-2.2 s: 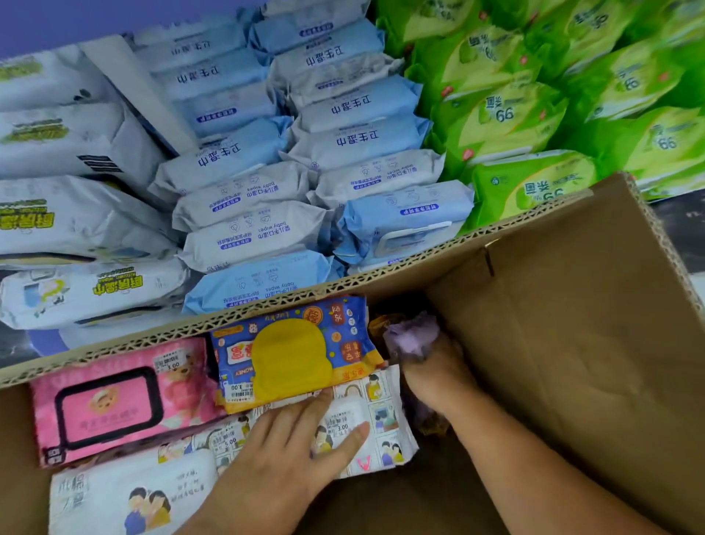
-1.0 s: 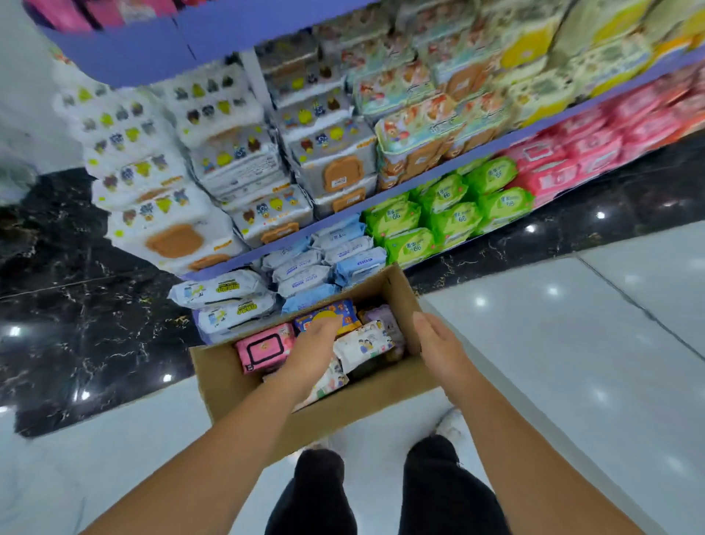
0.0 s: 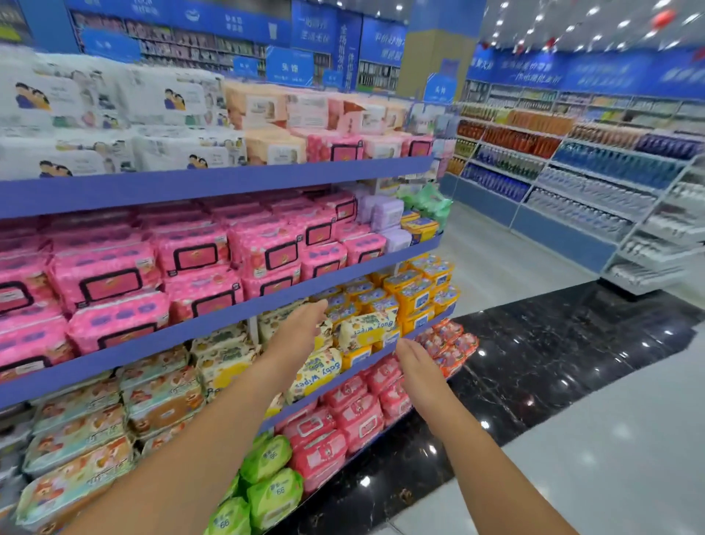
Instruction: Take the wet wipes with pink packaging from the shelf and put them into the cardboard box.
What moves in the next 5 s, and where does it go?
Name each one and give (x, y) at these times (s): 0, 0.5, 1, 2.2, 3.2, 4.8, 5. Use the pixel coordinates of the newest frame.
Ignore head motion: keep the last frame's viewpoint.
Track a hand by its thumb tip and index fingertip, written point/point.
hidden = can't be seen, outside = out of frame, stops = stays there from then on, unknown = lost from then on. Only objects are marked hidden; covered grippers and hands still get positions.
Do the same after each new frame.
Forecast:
pink wet wipes pack with black-rimmed lid: (335, 148) (335, 148) (335, 148) (358, 113) (333, 259) outside outside
pink wet wipes pack with black-rimmed lid: (415, 146) (415, 146) (415, 146) (423, 116) (374, 206) outside outside
left hand: (328, 294)/(330, 298) (393, 200)/(390, 209) (378, 129)/(356, 118) (365, 123)/(343, 100) (325, 247)/(302, 270) outside outside
right hand: (402, 330)/(400, 329) (442, 222)/(437, 224) (414, 130)/(406, 131) (422, 127)/(416, 107) (359, 206)/(325, 222) outside outside

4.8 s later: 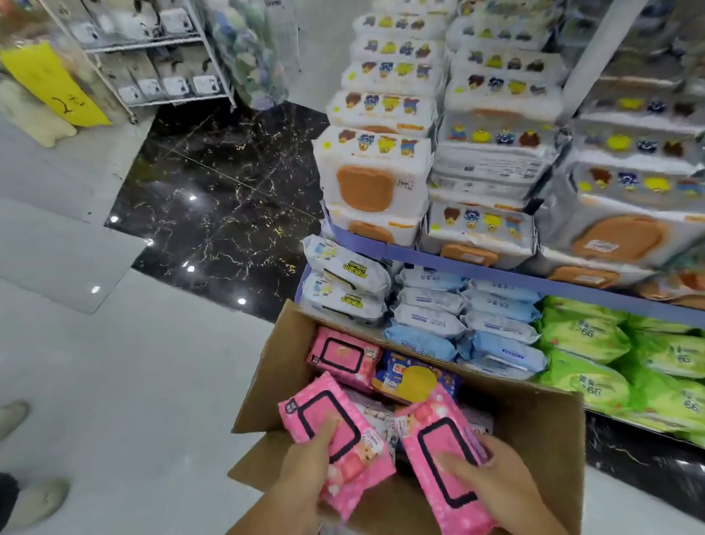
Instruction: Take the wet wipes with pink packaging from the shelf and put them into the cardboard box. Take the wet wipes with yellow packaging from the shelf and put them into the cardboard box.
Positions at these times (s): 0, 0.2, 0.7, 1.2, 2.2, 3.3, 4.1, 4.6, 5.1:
pink wet wipes pack with black-rimmed lid: (335, 439) (338, 427) (342, 413) (345, 400) (348, 408) stops
pink wet wipes pack with black-rimmed lid: (446, 460) (441, 453) (432, 441) (424, 431) (428, 442) stops
right hand: (433, 463)/(446, 450) (423, 457)/(427, 432) unknown

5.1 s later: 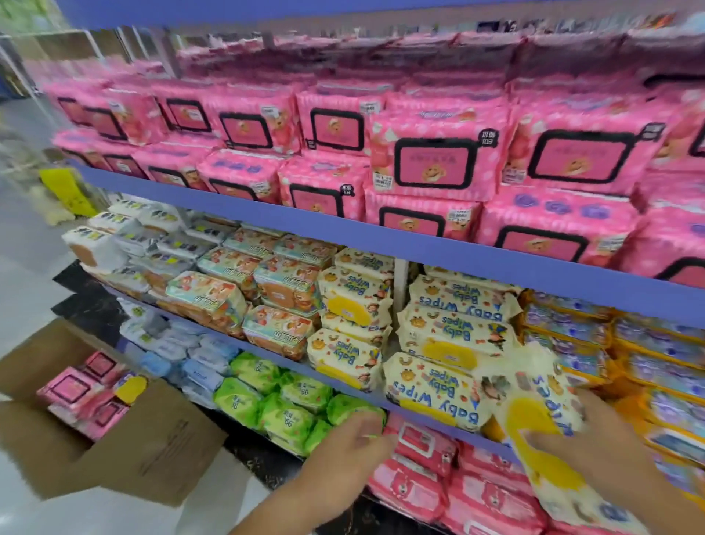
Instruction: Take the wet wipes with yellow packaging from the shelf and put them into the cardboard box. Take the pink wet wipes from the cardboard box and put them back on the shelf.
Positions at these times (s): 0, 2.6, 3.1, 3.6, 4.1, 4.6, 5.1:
pale yellow Baby Wipes pack: (551, 436) hidden hidden outside outside (39, 389) (88, 429)

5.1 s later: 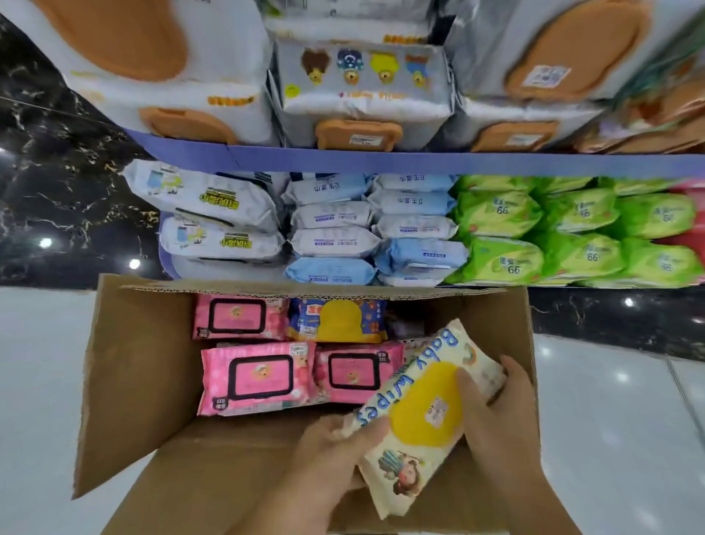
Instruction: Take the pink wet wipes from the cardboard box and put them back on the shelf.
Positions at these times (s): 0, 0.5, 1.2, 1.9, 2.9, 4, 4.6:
pink wet wipes pack with black-rimmed lid: (259, 377) (259, 377) (271, 386) (268, 404) (266, 363) hidden hidden
pink wet wipes pack with black-rimmed lid: (357, 372) (357, 372) (366, 372) (368, 375) (343, 384) hidden hidden
pale yellow Baby Wipes pack: (424, 414) (422, 342) (433, 351) stops
left hand: (414, 452)/(388, 442) (342, 391)/(338, 371) (257, 388)/(239, 382) (320, 392)/(306, 334) (261, 373)/(260, 360) unknown
right hand: (449, 374)/(481, 359) (416, 366)/(439, 333) (362, 373)/(384, 380) (350, 375)/(385, 370) (335, 399)/(351, 376) unknown

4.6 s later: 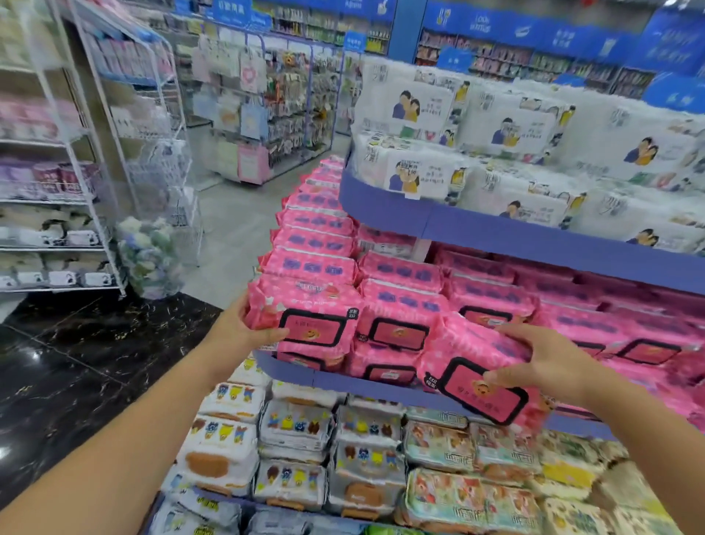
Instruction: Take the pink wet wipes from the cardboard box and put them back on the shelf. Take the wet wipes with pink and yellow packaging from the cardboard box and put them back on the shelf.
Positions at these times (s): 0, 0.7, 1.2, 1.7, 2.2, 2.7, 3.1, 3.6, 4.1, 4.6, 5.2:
pink wet wipes pack with black-rimmed lid: (483, 375) (487, 338) stops
pink wet wipes pack with black-rimmed lid: outside outside outside outside outside outside outside outside outside outside (561, 532)
left hand: (289, 337)/(278, 300) (310, 341)/(304, 334) (338, 342)/(331, 326) (318, 386)/(304, 360) outside outside outside outside outside outside (523, 514)/(550, 532)
right hand: (482, 376)/(488, 323) (491, 351)/(499, 306) (492, 351)/(502, 320) (413, 406)/(425, 381) outside outside outside outside outside outside outside

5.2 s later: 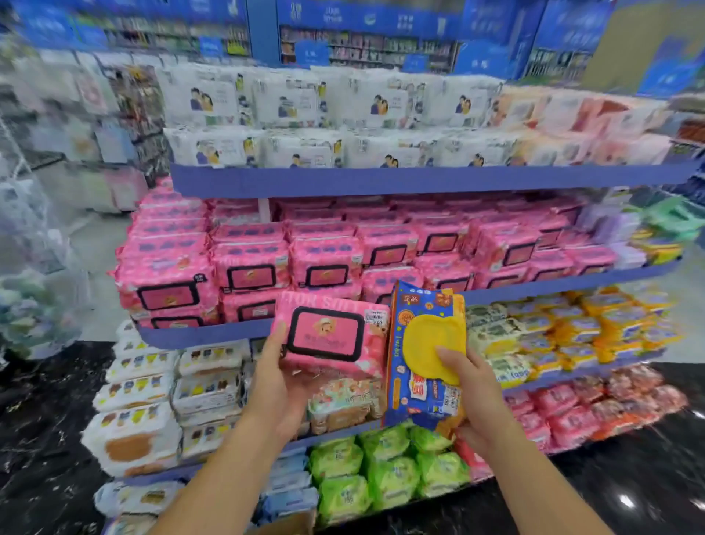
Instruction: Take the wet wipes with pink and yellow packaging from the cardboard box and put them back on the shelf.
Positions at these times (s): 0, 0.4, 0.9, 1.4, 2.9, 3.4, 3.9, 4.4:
pink wet wipes pack with black-rimmed lid: (331, 333) (438, 283) (421, 242) (414, 253) (397, 261) stops
blue wet wipes pack with yellow lid: (426, 355) (506, 297) (474, 246) (466, 242) (617, 295) (587, 387) (667, 448) outside
left hand: (298, 326)/(322, 334) (419, 302)/(398, 286) (419, 251)/(378, 234) (401, 281)/(406, 248) (628, 287)/(614, 294) (622, 393)/(600, 396) outside/(661, 443) outside
right hand: (441, 352)/(438, 341) (517, 285)/(508, 284) (480, 236)/(479, 236) (471, 231)/(472, 231) (657, 276)/(633, 277) (612, 349)/(599, 365) (690, 413)/(673, 421) outside

